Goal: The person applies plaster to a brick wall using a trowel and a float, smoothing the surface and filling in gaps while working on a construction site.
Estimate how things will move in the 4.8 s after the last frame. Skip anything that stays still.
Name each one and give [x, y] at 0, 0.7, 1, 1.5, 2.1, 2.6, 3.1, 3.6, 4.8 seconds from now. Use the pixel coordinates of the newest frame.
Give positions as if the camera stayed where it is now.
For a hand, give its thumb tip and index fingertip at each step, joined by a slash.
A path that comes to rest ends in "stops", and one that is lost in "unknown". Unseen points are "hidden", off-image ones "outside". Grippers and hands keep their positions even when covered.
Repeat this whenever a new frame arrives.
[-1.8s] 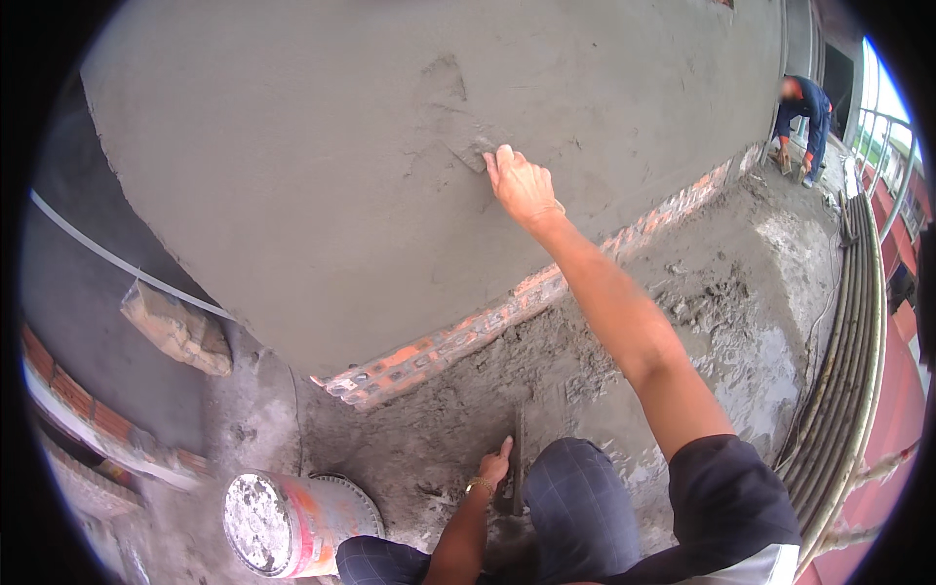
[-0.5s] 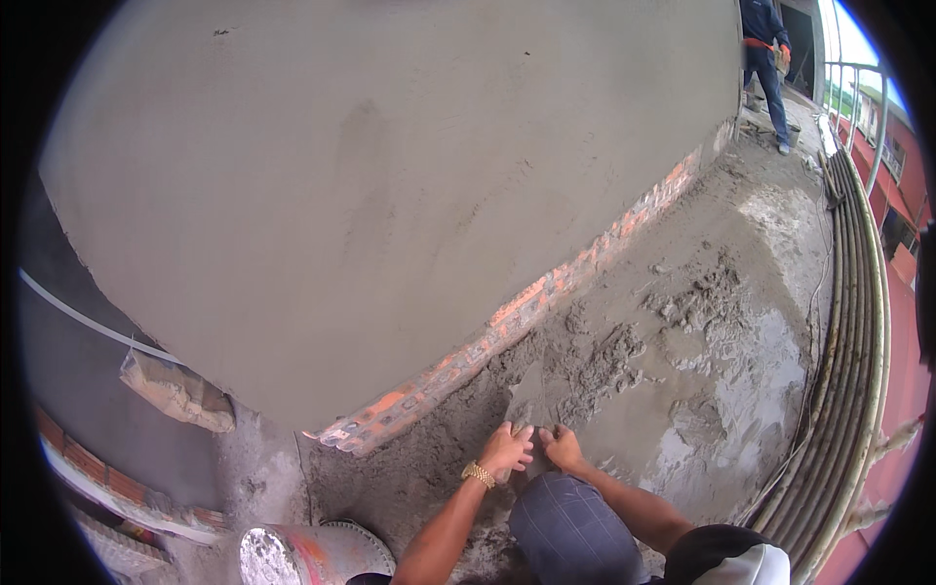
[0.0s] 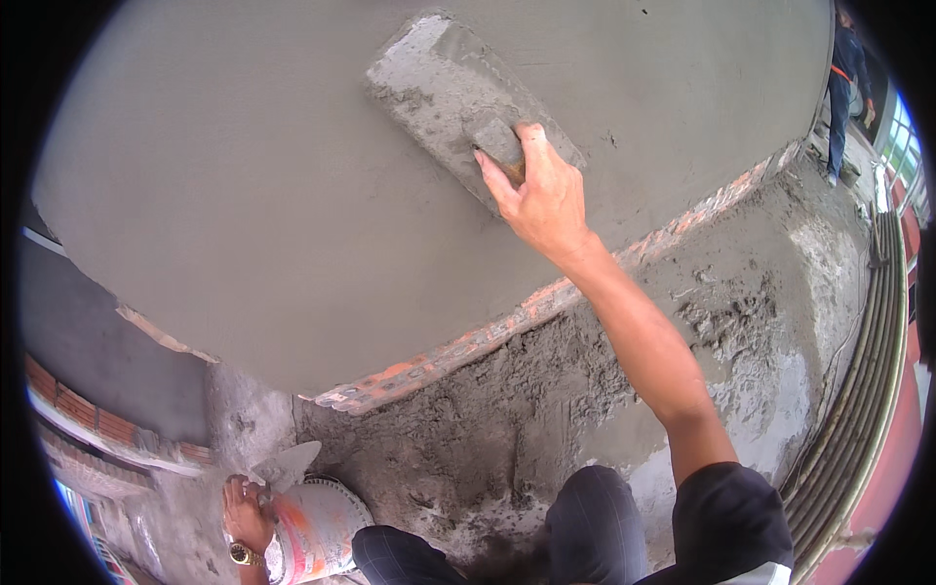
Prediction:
rectangular plastering float: [471, 117] outside outside hidden outside [512, 177] [387, 75] outside [575, 14]
pointed steel trowel: [281, 472] [277, 500] [263, 501] [272, 489] [271, 486] [270, 490] [268, 494] [268, 487] [263, 495]
left hand: [267, 503]/[258, 489] [291, 523]/[279, 516] [275, 523]/[261, 522] [285, 525]/[271, 522] [283, 525]/[266, 518] [278, 526]/[263, 520] [274, 526]/[264, 526] [273, 518]/[264, 519] [285, 518]/[267, 521]

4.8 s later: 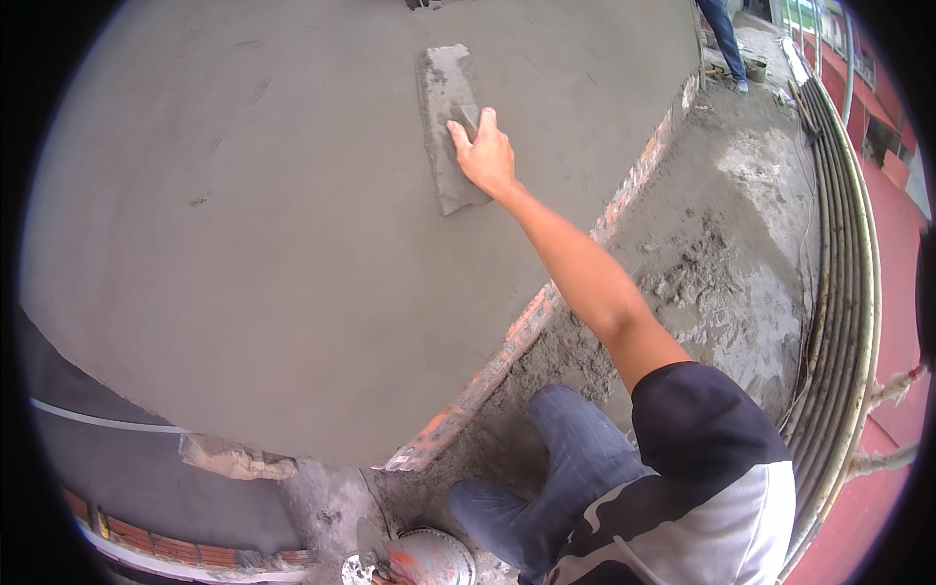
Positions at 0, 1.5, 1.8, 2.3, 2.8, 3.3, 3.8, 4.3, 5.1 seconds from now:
rectangular plastering float: [453, 129] [520, 153] [490, 174] [427, 260] [519, 156] [376, 240] [450, 259] [452, 235] [471, 296]
right hand: [457, 129]/[485, 128] [544, 123]/[524, 128] [502, 151]/[508, 167] [437, 275]/[453, 258] [521, 128]/[531, 142] [395, 258]/[399, 231] [450, 248]/[466, 251] [451, 245]/[471, 234] [305, 193]/[336, 183]

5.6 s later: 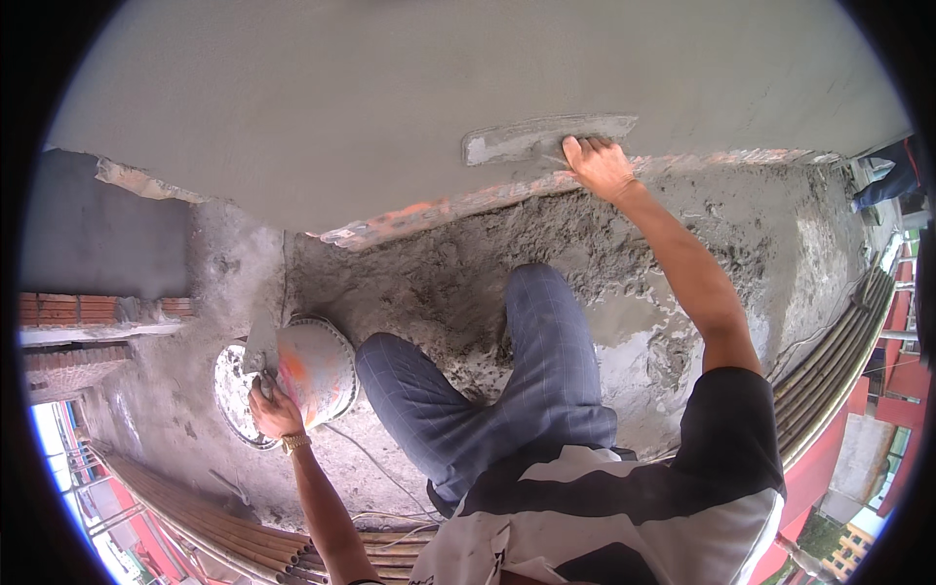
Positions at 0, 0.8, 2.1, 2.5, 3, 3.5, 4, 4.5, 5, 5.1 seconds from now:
rectangular plastering float: [547, 140] [508, 133] [612, 107] [474, 120] [620, 101] [567, 82] [712, 80] [652, 139] [687, 30] [638, 12]
right hand: [573, 158]/[577, 147] [527, 172]/[552, 152] [626, 138]/[644, 116] [481, 169]/[516, 163] [633, 135]/[656, 110] [588, 137]/[627, 130] [728, 111]/[735, 84] [669, 168]/[688, 156] [725, 63]/[749, 52] [680, 69]/[707, 63]

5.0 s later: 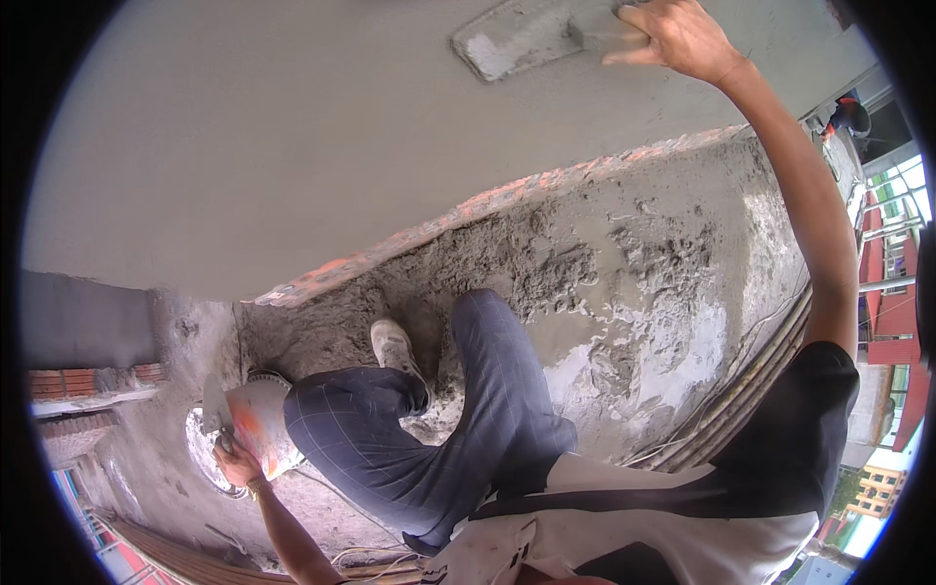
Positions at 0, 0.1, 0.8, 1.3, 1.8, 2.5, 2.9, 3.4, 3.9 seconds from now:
rectangular plastering float: [548, 32] [480, 33] [583, 98] [508, 162] [619, 169] [349, 282] [471, 204] [638, 214] [429, 315]
pointed steel trowel: [216, 411] [217, 413] [222, 413] [213, 419] [210, 404] [209, 407] [205, 399] [211, 403] [387, 351]
left hand: [228, 438]/[220, 440] [227, 437]/[220, 439] [233, 435]/[225, 437] [225, 437]/[218, 441] [221, 429]/[213, 434] [224, 434]/[214, 435] [220, 429]/[209, 431] [224, 431]/[212, 431] [400, 349]/[383, 360]
right hand: [596, 57]/[627, 36] [531, 82]/[574, 63] [606, 132]/[619, 106] [542, 187]/[562, 164] [613, 213]/[637, 201] [376, 287]/[371, 268] [486, 222]/[490, 201] [632, 245]/[646, 235] [445, 335]/[461, 323]

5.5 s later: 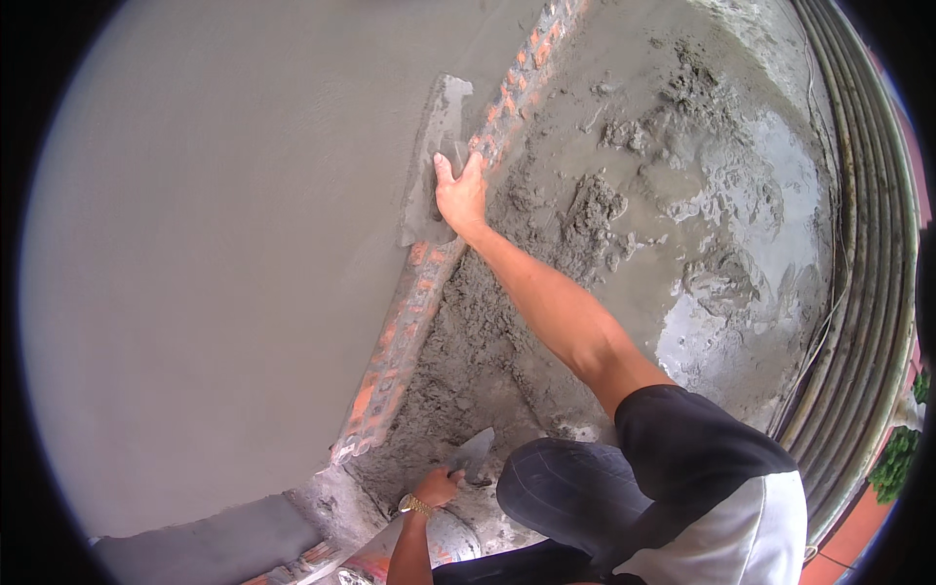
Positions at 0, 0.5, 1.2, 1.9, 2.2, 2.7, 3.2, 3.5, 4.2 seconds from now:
rectangular plastering float: [439, 161] [304, 258] [420, 222] [259, 281] [375, 217] [324, 300] hidden hidden hidden
pointed steel trowel: [469, 455] [466, 449] [467, 456] [462, 452] [468, 452] [484, 472] outside hidden hidden
left hand: [465, 469]/[454, 480] [459, 467]/[449, 477] [459, 469]/[447, 486] [450, 464]/[439, 476] [458, 467]/[451, 479] [478, 488]/[468, 486] outside unknown
right hand: [437, 156]/[462, 156] [294, 270]/[322, 267] [425, 209]/[438, 211] [264, 318]/[286, 286] [377, 235]/[397, 221] [321, 291]/[344, 292] unknown

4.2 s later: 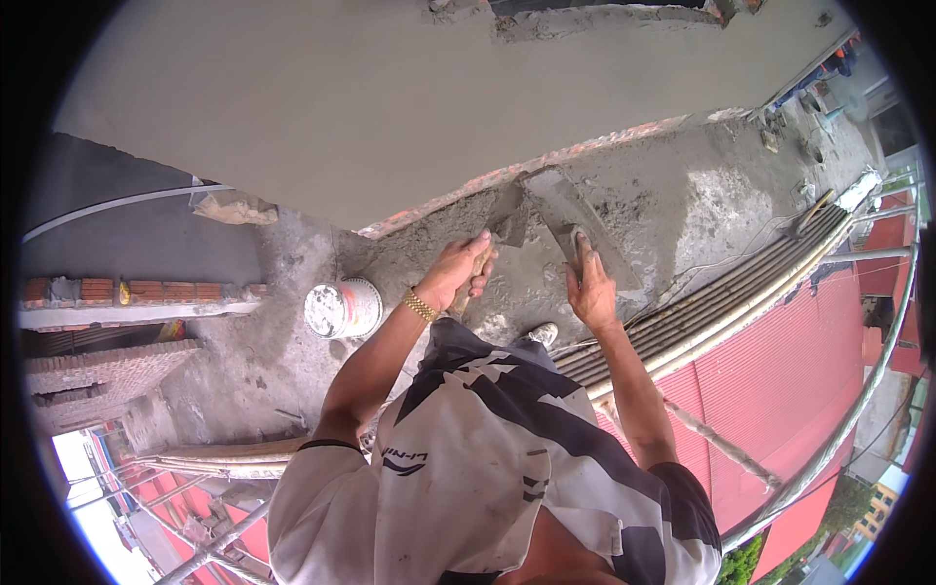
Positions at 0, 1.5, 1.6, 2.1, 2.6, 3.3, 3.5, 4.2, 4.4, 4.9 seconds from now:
rectangular plastering float: [575, 230] [406, 220] [413, 219] [424, 184] [410, 173] [390, 151] [390, 142] [388, 374] [413, 394] [409, 378]
pointed steel trowel: [505, 234] [409, 190] [413, 180] [453, 140] [516, 129] [474, 124] [453, 114] [435, 43] [436, 26] [419, 51]
left hand: [488, 234]/[494, 260] [410, 209]/[405, 214] [422, 213]/[418, 217] [396, 181]/[424, 176] [388, 181]/[419, 174] [399, 144]/[427, 151] [392, 137]/[415, 146] [366, 370]/[390, 384] [401, 388]/[422, 401] [399, 380]/[415, 385]
right hand: [572, 270]/[584, 234] [397, 222]/[412, 226] [402, 220]/[419, 226] [487, 188]/[490, 168] [523, 175]/[524, 152] [515, 143]/[516, 127] [508, 121]/[500, 101] [473, 51]/[476, 38] [479, 41]/[483, 27] [455, 55]/[460, 42]

